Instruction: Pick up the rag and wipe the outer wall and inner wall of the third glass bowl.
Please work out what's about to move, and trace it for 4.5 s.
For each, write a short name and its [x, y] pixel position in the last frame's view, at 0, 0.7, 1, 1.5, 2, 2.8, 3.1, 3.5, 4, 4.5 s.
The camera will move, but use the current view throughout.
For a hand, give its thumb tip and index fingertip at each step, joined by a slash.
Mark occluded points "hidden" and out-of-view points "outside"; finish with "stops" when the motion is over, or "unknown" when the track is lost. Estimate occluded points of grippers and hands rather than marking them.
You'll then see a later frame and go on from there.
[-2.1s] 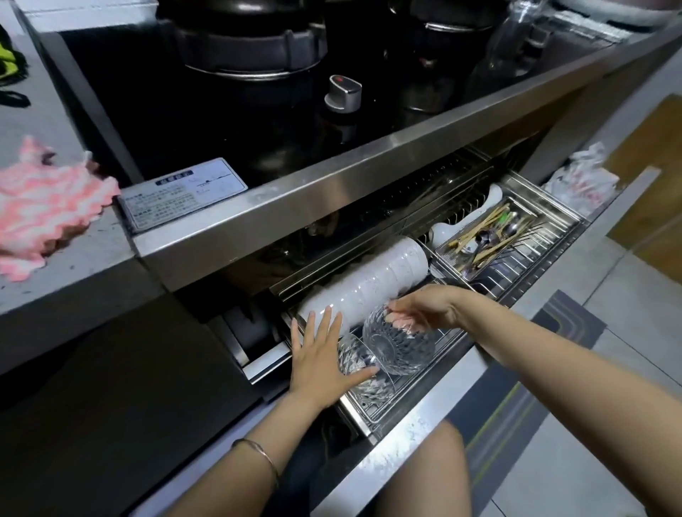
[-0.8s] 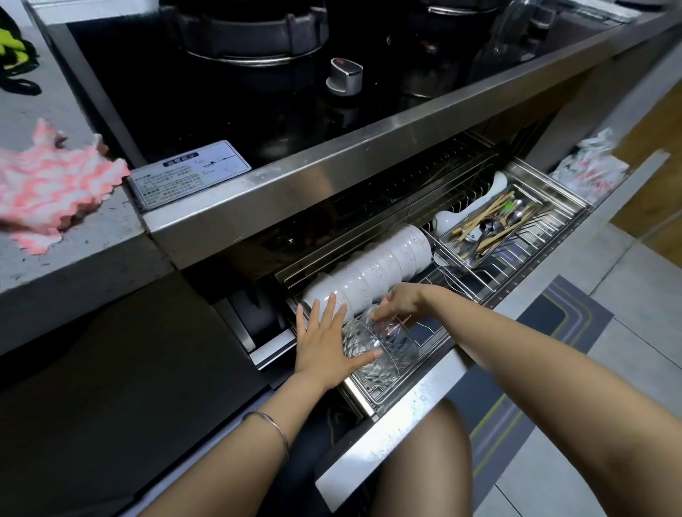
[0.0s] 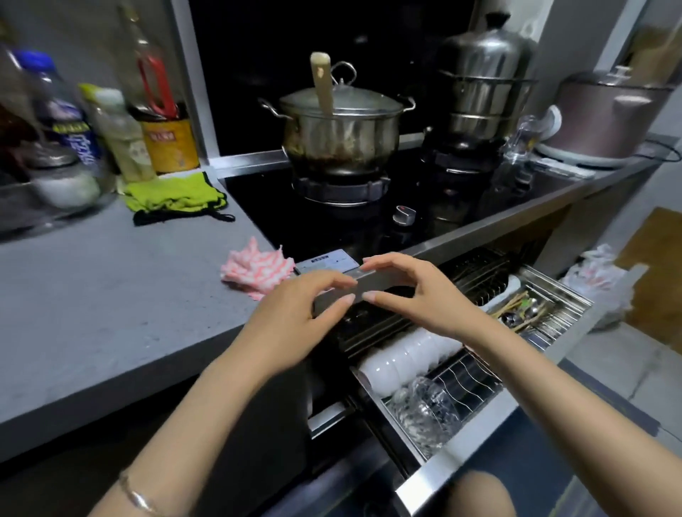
pink and white striped rag: [257, 269] [256, 269] [258, 278] [222, 289] [208, 251] [214, 293] [222, 283] [234, 289] [198, 227] [199, 188]
left hand: [351, 297]/[359, 283] [250, 279]/[246, 273] [239, 248]/[227, 238] [180, 216]/[186, 218] [130, 213]/[149, 201] [154, 288]/[158, 283] [164, 259]/[170, 255] [236, 261]/[237, 239] [190, 178]/[205, 170] [156, 161]/[171, 162]
right hand: [363, 294]/[359, 268] [260, 276]/[263, 277] [221, 224]/[227, 237] [183, 196]/[193, 217] [199, 138]/[192, 160] [228, 271]/[266, 285] [240, 252]/[248, 256] [243, 253]/[251, 251] [207, 194]/[203, 215] [205, 154]/[202, 155]

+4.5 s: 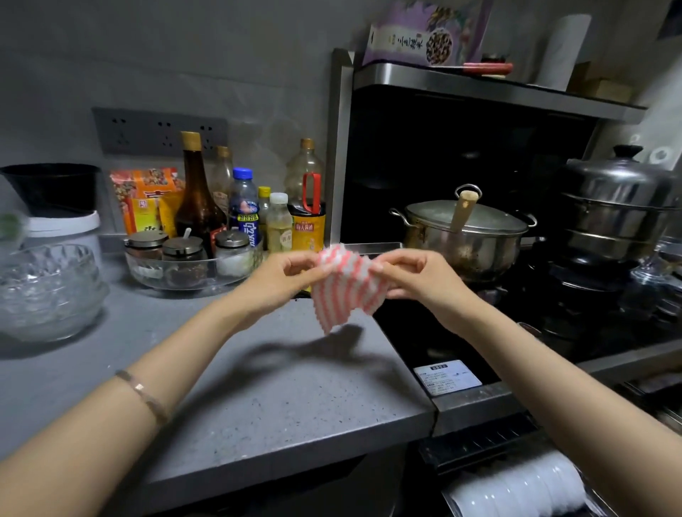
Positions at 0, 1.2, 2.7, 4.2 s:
pink and white striped rag: [346, 286] [334, 354] [124, 320] [304, 297]
patterned clear glass bowl: [46, 281] [46, 281] [24, 282] [287, 343]
left hand: [332, 268]/[339, 268] [324, 342]/[304, 313] [41, 288]/[48, 281] [262, 285]/[295, 318]
right hand: [372, 268]/[368, 268] [329, 328]/[329, 331] [110, 327]/[101, 324] [280, 294]/[280, 257]

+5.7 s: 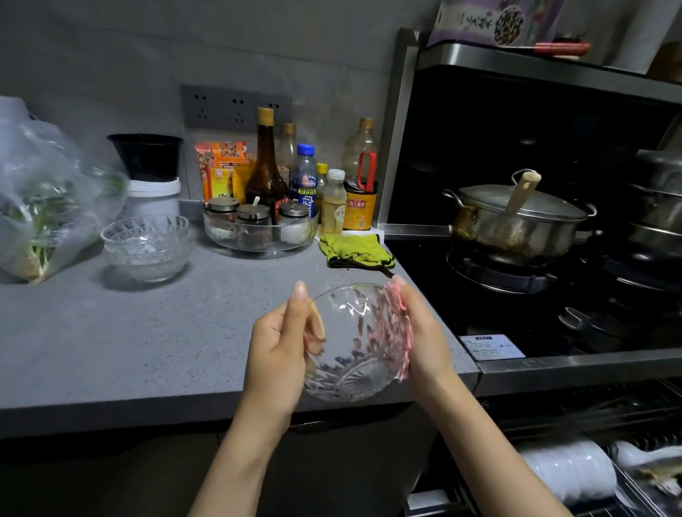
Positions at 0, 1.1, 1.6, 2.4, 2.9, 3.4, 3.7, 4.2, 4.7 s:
pink and white striped rag: [400, 325] [359, 305] [388, 331] [345, 328] [329, 332] [390, 339] [381, 320] [395, 318] [382, 308]
patterned clear glass bowl: [352, 342] [332, 329] [335, 346] [328, 346] [334, 351] [340, 355] [350, 357] [348, 328] [345, 328]
left hand: [299, 287]/[317, 337] [291, 274]/[316, 320] [280, 284]/[308, 340] [307, 290]/[324, 342] [310, 291]/[341, 334] [296, 296]/[318, 322] [349, 275]/[340, 332] [308, 263]/[315, 318] [307, 265]/[321, 303]
right hand: [385, 276]/[362, 314] [360, 294]/[346, 249] [384, 280]/[377, 327] [345, 319]/[332, 276] [325, 318]/[315, 281] [387, 294]/[389, 333] [379, 281]/[383, 337] [400, 303]/[378, 268] [384, 299]/[369, 262]

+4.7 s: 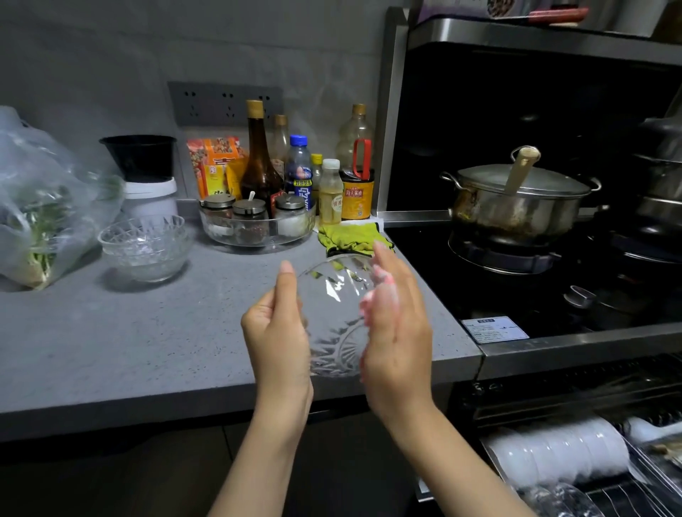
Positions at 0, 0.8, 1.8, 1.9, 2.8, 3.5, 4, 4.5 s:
pink and white striped rag: [374, 295] [388, 293] [394, 298] [387, 299] [394, 322] [363, 341] [360, 400] hidden
patterned clear glass bowl: [338, 317] [351, 347] [346, 347] [349, 353] [337, 333] [349, 351] [346, 351] [343, 351]
left hand: [295, 255]/[313, 293] [353, 263]/[337, 325] [322, 266]/[319, 330] [357, 270]/[318, 327] [283, 268]/[313, 299] [342, 349]/[340, 307] [307, 322]/[324, 311] [307, 331]/[323, 313]
right hand: [374, 285]/[360, 249] [364, 271]/[384, 325] [375, 277]/[380, 326] [363, 277]/[384, 333] [395, 283]/[382, 322] [360, 323]/[363, 354] [346, 427]/[331, 372] [345, 411]/[328, 384]

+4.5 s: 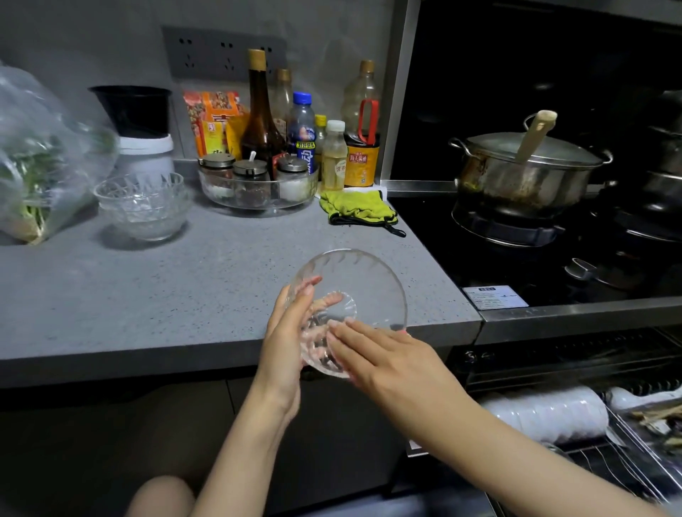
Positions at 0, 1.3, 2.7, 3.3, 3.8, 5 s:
pink and white striped rag: hidden hidden hidden [372, 304] [356, 343] [380, 282]
patterned clear glass bowl: [348, 309] [343, 301] [344, 299] [350, 360] [358, 316] [332, 269]
left hand: [314, 287]/[329, 272] [308, 266]/[323, 256] [320, 281]/[321, 257] [341, 296]/[363, 298] [326, 278]/[350, 273] [276, 242]/[315, 242]
right hand: [348, 367]/[332, 342] [352, 341]/[340, 317] [352, 344]/[342, 325] [396, 345]/[350, 316] [335, 372]/[354, 301] [348, 251]/[354, 277]

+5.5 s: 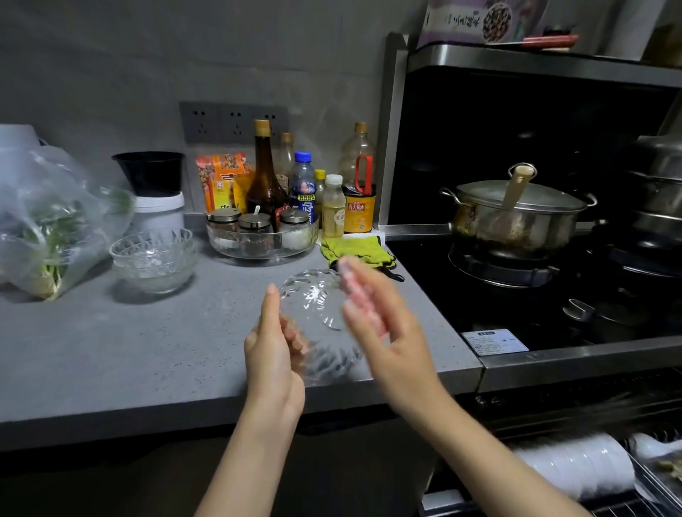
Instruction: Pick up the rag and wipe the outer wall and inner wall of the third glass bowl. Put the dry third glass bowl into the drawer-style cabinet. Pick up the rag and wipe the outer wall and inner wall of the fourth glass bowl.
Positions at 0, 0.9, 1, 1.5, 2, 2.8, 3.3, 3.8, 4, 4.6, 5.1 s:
pink and white striped rag: [362, 298] [337, 296] [354, 280] [408, 335] [418, 335] stops
patterned clear glass bowl: [323, 324] [330, 316] [342, 317] [323, 313] [503, 406] [650, 493] outside outside outside outside outside
left hand: [275, 285]/[292, 307] [304, 272]/[336, 286] [313, 264]/[325, 285] [289, 272]/[293, 287] [480, 355]/[488, 368] outside/[539, 459] outside/[551, 471] outside/[552, 473] outside/[552, 474] outside/[550, 478] [610, 455]/[606, 415]
right hand: [340, 299]/[340, 258] [328, 315]/[315, 277] [354, 281]/[340, 256] [404, 337]/[398, 317] [547, 392]/[492, 381] [654, 470]/[637, 453] [613, 493]/[598, 493] [589, 510]/outside [585, 510]/outside [590, 508]/outside [639, 422]/[625, 408]

